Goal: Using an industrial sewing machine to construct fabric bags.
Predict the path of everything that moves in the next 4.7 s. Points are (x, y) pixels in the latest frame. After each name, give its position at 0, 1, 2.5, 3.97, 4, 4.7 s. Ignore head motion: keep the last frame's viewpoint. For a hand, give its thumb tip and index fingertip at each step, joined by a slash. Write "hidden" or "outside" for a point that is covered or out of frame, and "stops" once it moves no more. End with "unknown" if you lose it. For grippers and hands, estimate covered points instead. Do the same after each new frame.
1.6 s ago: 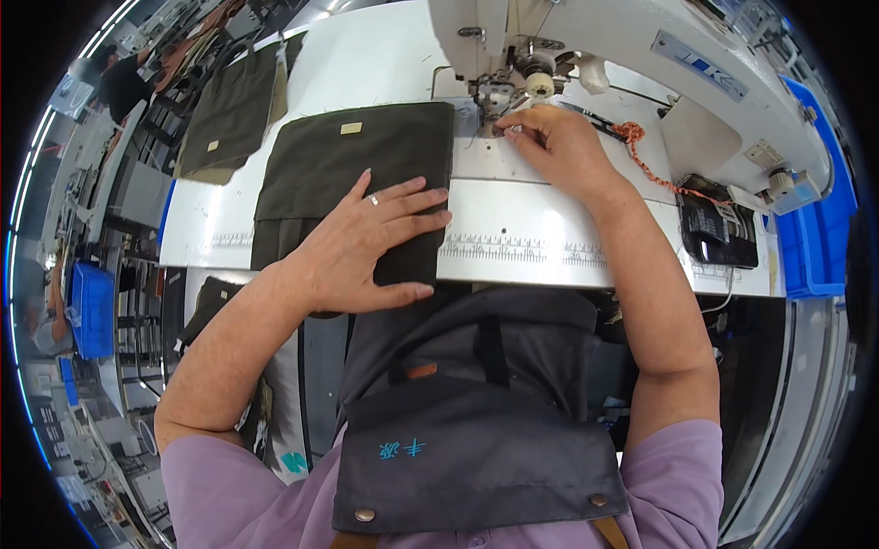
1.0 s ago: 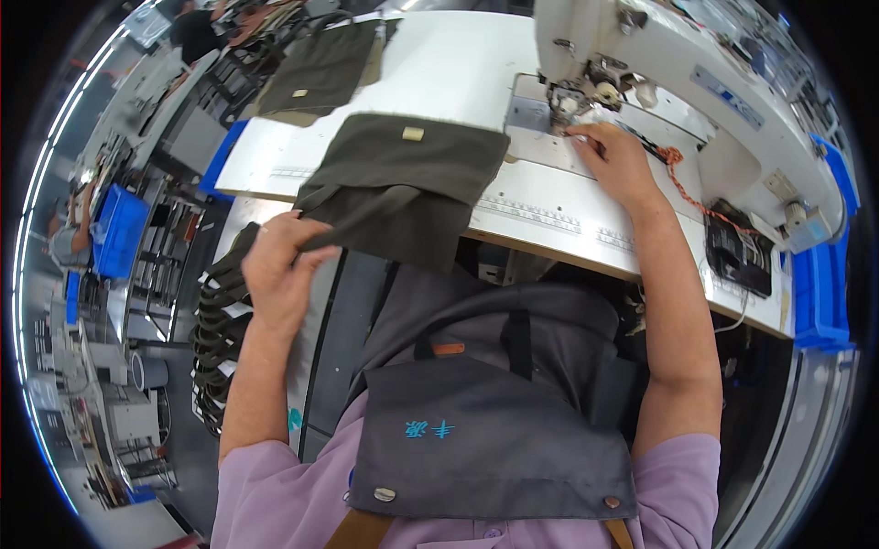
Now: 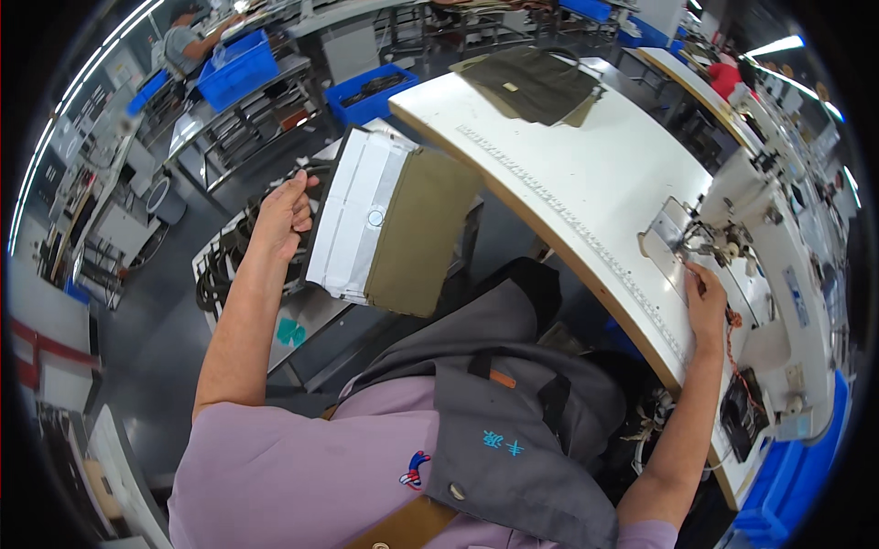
dark olive bag panel with handle: (389, 224) (363, 193) (357, 168) stops
dark olive bag panel with handle: (532, 82) (532, 82) (532, 82) (520, 75) (520, 75) (540, 51)
left hand: (302, 170)/(314, 183) (309, 165)/(316, 169) (611, 140)/(603, 125) (572, 68)/(578, 67) (571, 68)/(576, 67) outside
right hand: (690, 276)/(689, 264) (702, 285)/(700, 272) (687, 285)/(687, 276) (566, 134)/(570, 103) (565, 135)/(570, 104) unknown

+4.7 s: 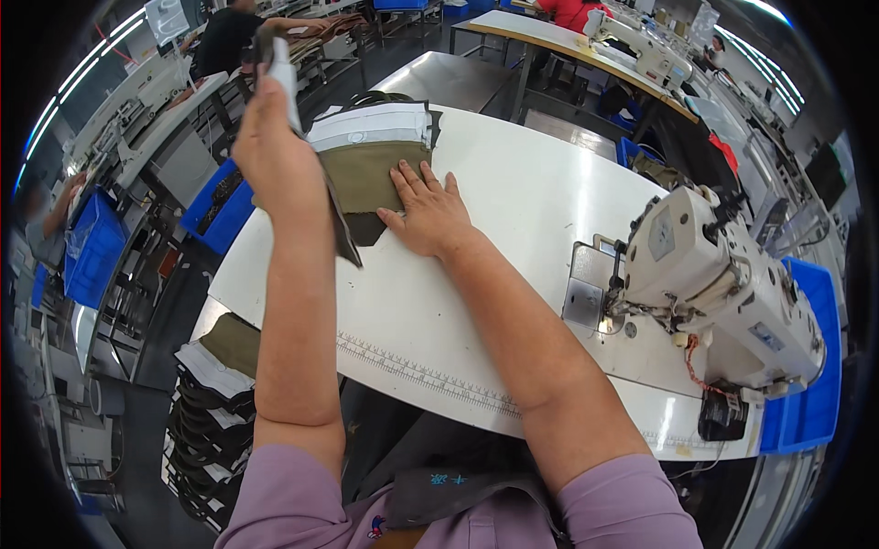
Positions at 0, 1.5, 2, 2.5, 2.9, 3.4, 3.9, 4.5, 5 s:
dark olive bag panel with handle: (319, 172) (486, 365) (487, 367) (489, 366) (496, 352) (491, 354) (490, 353) (494, 352) (510, 338)
thread snips on orange cord: hidden (655, 316) (655, 318) (651, 335) (638, 343) (609, 344) (610, 344) (603, 349) (610, 332)
left hand: (256, 89)/(278, 70) (562, 357)/(564, 345) (564, 358)/(561, 351) (563, 355)/(559, 348) (573, 330)/(566, 322) (574, 336)/(568, 329) (570, 335)/(564, 327) (561, 360)/(579, 337) (578, 333)/(582, 307)

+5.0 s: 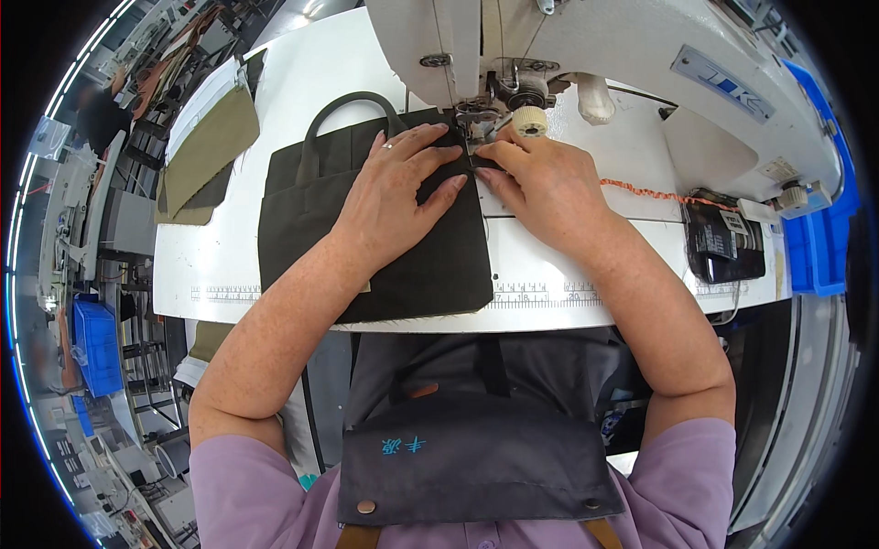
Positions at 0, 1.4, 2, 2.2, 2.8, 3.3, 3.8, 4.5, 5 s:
dark olive bag panel with handle: (371, 220) (367, 199) (368, 193) (366, 189) (366, 192) (370, 185) (359, 186) stops
thread snips on orange cord: (486, 165) (497, 179) (576, 108) (577, 107) (568, 120) (531, 143) (497, 162) (478, 170) (476, 174)
left hand: (456, 181)/(451, 150) (455, 168)/(455, 138) (453, 164)/(456, 133) (452, 163)/(453, 132) (451, 169)/(456, 134) (468, 183)/(445, 150) (437, 178)/(419, 184) (424, 177)/(425, 183) (432, 193)/(430, 193)
right hand: (484, 176)/(497, 163) (500, 184)/(484, 152) (541, 94)/(531, 101) (541, 92)/(526, 100) (524, 102)/(515, 117) (508, 150)/(517, 127) (497, 170)/(494, 157) (486, 177)/(490, 170) (503, 183)/(500, 176)

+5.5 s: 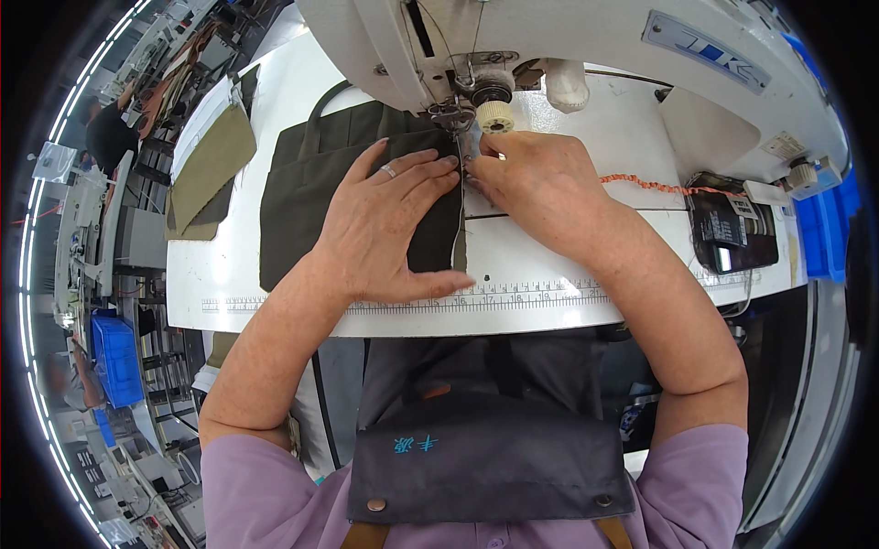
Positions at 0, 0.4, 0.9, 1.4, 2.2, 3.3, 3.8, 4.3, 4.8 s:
dark olive bag panel with handle: (360, 199) (358, 199) (362, 199) (361, 200) (359, 200) (356, 195) (351, 173) (358, 172) (359, 167)
thread snips on orange cord: (471, 176) (468, 174) (465, 174) (467, 178) (471, 177) (500, 208) (498, 191) (518, 173) (504, 176)
left hand: (449, 263)/(451, 175) (431, 271)/(448, 198) (416, 217)/(432, 187) (405, 236)/(452, 187) (414, 247)/(451, 178) (460, 266)/(453, 186) (454, 233)/(453, 160) (463, 233)/(457, 154) (463, 226)/(464, 153)
right hand: (494, 180)/(492, 176) (478, 181)/(491, 172) (491, 181)/(492, 179) (491, 182)/(490, 177) (489, 179)/(492, 177) (501, 209)/(474, 182) (515, 194)/(476, 151) (512, 174)/(499, 151) (513, 179)/(486, 146)

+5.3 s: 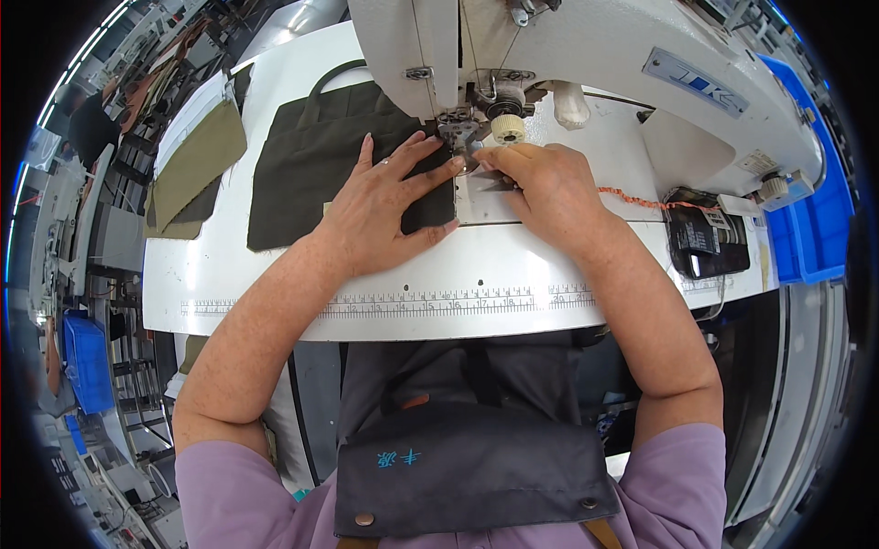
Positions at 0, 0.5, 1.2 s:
thread snips on orange cord: (504, 183) (494, 230) (510, 230)
left hand: (446, 224)/(460, 159) (420, 218)/(431, 193) (430, 240)/(445, 219)
right hand: (503, 184)/(485, 162) (490, 228)/(465, 210) (498, 236)/(478, 220)

